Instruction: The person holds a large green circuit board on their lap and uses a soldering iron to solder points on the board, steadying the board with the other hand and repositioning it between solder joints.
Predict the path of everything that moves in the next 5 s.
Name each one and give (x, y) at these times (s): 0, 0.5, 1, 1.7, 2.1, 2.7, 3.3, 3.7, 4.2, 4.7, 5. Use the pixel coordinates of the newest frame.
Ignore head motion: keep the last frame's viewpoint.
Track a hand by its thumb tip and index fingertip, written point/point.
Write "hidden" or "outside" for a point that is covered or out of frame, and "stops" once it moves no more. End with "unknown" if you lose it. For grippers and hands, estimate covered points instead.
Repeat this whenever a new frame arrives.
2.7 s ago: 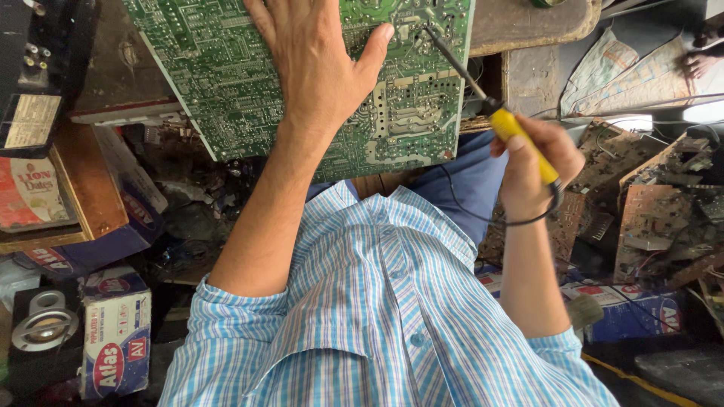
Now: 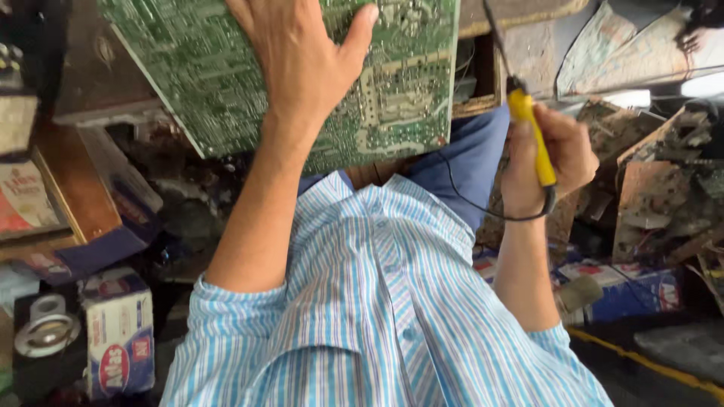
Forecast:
yellow-handled soldering iron: (520, 105) (491, 130) (483, 122) (475, 125) (468, 130) (574, 70) (567, 51) (593, 55) (501, 125) (469, 141) (460, 134)
right hand: (532, 120)/(544, 114) (506, 147)/(513, 137) (499, 136)/(503, 126) (490, 135)/(490, 121) (478, 138)/(487, 132) (579, 86)/(583, 84) (573, 62)/(577, 63) (596, 82)/(606, 74) (528, 160)/(525, 130) (470, 157)/(485, 145) (461, 151)/(473, 138)

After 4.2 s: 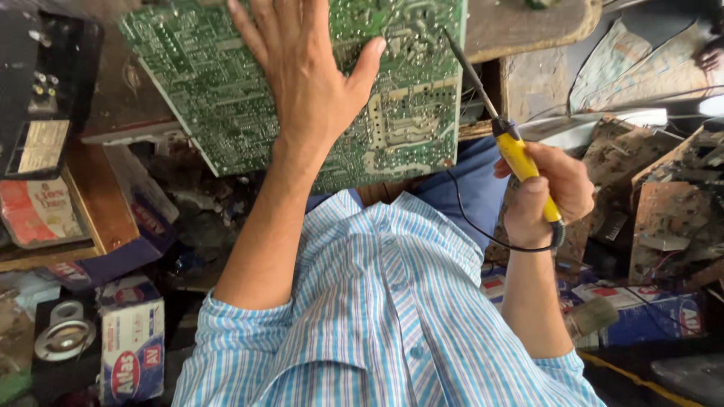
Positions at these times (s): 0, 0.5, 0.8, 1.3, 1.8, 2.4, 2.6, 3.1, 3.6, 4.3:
yellow-handled soldering iron: (509, 146) (476, 161) (467, 154) (469, 149) (457, 153) (433, 148) (431, 148) (447, 153) (457, 154) (479, 144)
left hand: (377, 43)/outside (387, 41)/outside (387, 42)/outside (390, 40)/outside (396, 37)/outside (393, 35)/outside (395, 39)/outside (396, 41)/outside (393, 36)/outside (390, 38)/outside
right hand: (536, 181)/(533, 151) (477, 176)/(493, 166) (469, 171)/(481, 158) (469, 169)/(477, 158) (456, 172)/(467, 165) (433, 171)/(444, 167) (427, 171)/(436, 165) (448, 170)/(461, 165) (463, 175)/(478, 168) (493, 156)/(496, 143)

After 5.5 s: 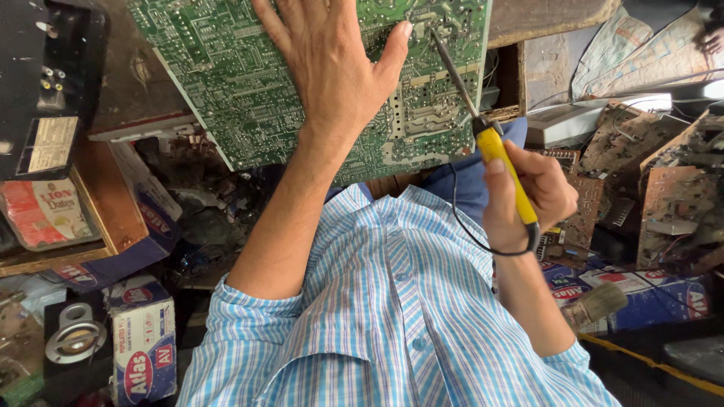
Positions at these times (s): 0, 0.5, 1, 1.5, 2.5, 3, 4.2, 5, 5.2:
yellow-handled soldering iron: (489, 142) (552, 100) (505, 150) (492, 135) (476, 144) (472, 142) (468, 145) (486, 135) (480, 136)
right hand: (505, 153)/(513, 147) (560, 111)/(570, 111) (519, 164)/(530, 151) (506, 142)/(514, 134) (477, 162)/(493, 150) (470, 159)/(487, 152) (468, 164)/(486, 154) (502, 148)/(500, 140) (493, 150)/(502, 147)

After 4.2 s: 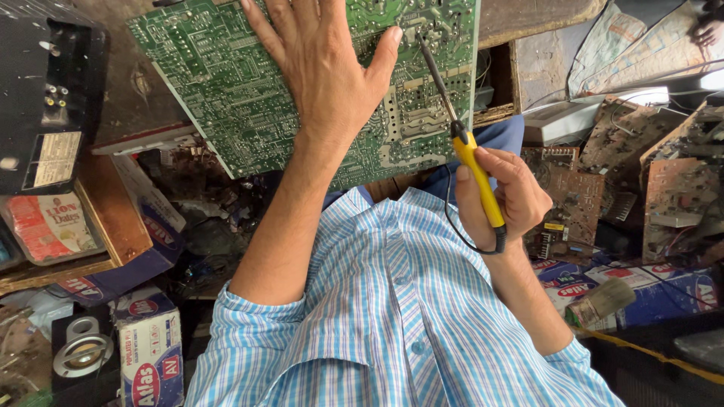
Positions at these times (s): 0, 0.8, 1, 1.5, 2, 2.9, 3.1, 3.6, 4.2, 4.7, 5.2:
yellow-handled soldering iron: (465, 145) (484, 134) (477, 135) (559, 101) (503, 148) (482, 140) (478, 138) (473, 143) (481, 136) (476, 139) (590, 124)
right hand: (467, 163)/(484, 153) (500, 146)/(497, 139) (491, 149)/(500, 145) (563, 107)/(571, 109) (517, 161)/(528, 151) (489, 149)/(501, 136) (486, 147)/(493, 135) (477, 154)/(490, 143) (490, 144)/(497, 132) (487, 149)/(493, 142) (562, 115)/(572, 109)

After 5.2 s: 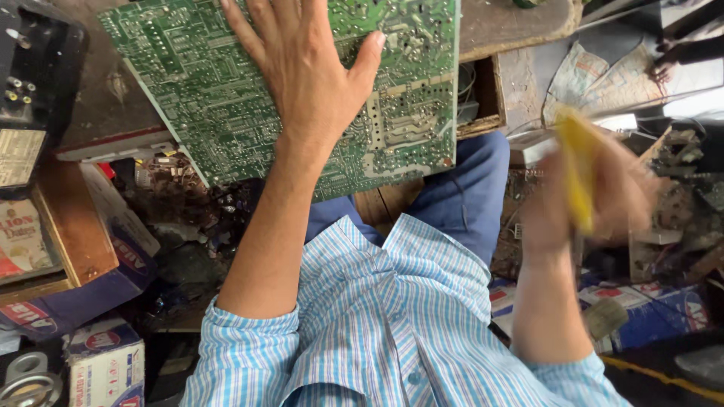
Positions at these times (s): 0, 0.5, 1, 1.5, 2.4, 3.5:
yellow-handled soldering iron: (571, 133) (488, 159) (471, 146) (462, 151) (466, 149) (574, 59)
right hand: (545, 125)/(553, 120) (498, 172)/(512, 160) (481, 162)/(493, 153) (470, 165)/(478, 159) (479, 162)/(480, 155) (583, 64)/(585, 73)

